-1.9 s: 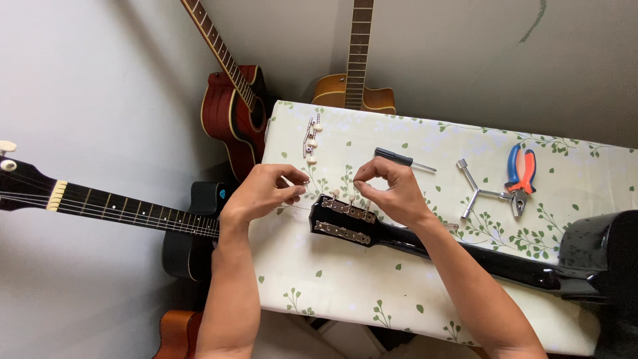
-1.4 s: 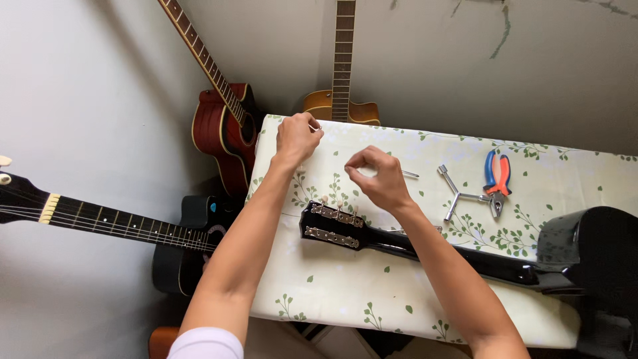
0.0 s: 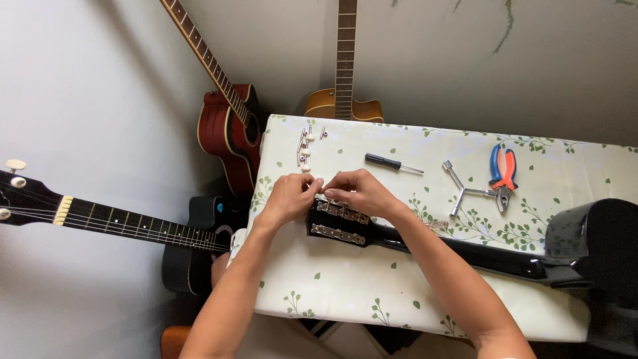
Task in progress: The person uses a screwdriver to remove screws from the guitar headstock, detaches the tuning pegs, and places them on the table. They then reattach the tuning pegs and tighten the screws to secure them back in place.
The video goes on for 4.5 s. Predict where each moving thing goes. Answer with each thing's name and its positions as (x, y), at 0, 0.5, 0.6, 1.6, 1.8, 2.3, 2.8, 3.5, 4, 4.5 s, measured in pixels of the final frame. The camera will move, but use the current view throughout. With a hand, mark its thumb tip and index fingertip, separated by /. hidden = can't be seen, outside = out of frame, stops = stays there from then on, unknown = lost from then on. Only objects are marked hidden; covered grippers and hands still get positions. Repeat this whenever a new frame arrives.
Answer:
black-handled screwdriver: (392, 165) (392, 165) (392, 165) (373, 183) (379, 191) (370, 194) (365, 196) (361, 191) (368, 196) (368, 197)
tuning peg with cream knob: (325, 193) (340, 150) (337, 134) (331, 134) stops
left hand: (319, 180)/(317, 194) (323, 180)/(323, 196) (321, 180)/(322, 196) (345, 209)/(350, 202) (345, 211)/(353, 204) (349, 214)/(353, 205) (350, 213)/(352, 209) (347, 206)/(350, 209) (346, 214)/(352, 206) (352, 218)/(356, 212)
right hand: (327, 196)/(323, 193) (341, 148)/(341, 144) (337, 135)/(336, 129) (380, 181)/(388, 152) (385, 195)/(390, 175) (378, 201)/(379, 182) (363, 208)/(371, 191) (364, 205)/(361, 193) (375, 203)/(379, 191) (375, 208)/(374, 198)

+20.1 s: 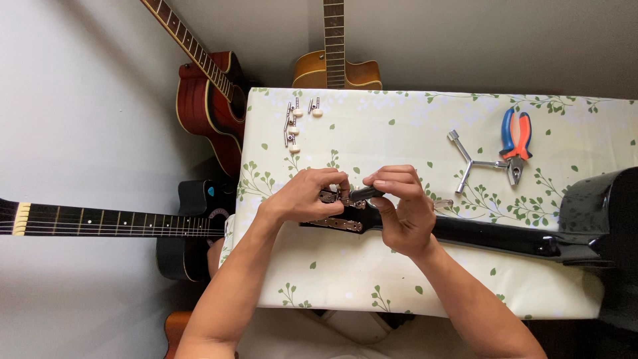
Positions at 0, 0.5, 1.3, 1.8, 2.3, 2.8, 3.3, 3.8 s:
black-handled screwdriver: (363, 194) (361, 195) (361, 194) (363, 193) (362, 195) (363, 201) (387, 164) (395, 151)
left hand: (340, 206)/(342, 198) (339, 205)/(342, 199) (339, 206)/(342, 199) (340, 204)/(343, 198) (341, 205)/(346, 198) (339, 205)/(353, 189) (339, 208)/(345, 200) (338, 205)/(342, 199)
right hand: (372, 197)/(373, 187) (370, 197)/(372, 187) (377, 197)/(372, 187) (372, 196)/(374, 187) (369, 198)/(373, 188) (364, 203)/(370, 193) (384, 161)/(379, 147) (347, 202)/(347, 205)

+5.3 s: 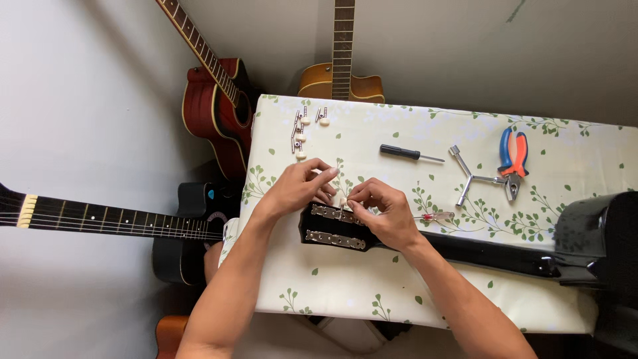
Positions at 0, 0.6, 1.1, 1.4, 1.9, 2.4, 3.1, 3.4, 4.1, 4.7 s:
tuning peg with cream knob: (344, 202) (344, 202) (344, 202) (344, 202) (344, 202) (339, 202) (334, 157) (326, 136) (318, 136) (316, 143)
metal tuner post with gear: (328, 185) (309, 138) (313, 122) (313, 131) stops
left hand: (340, 169)/(340, 180) (309, 147)/(305, 133) (311, 130)/(305, 134) (293, 133)/(288, 138) (279, 135)/(280, 140) (273, 132)/(276, 137) (273, 134)/(276, 140) (276, 135)/(278, 140) (278, 135)/(279, 142) (298, 142)/(300, 151)
right hand: (350, 205)/(350, 202) (361, 182)/(361, 181) (335, 140)/(336, 137) (322, 133)/(324, 132) (336, 139)/(335, 139) (340, 204)/(332, 201) (333, 163)/(334, 159) (333, 138)/(333, 134) (322, 139)/(327, 133) (388, 148)/(384, 139)

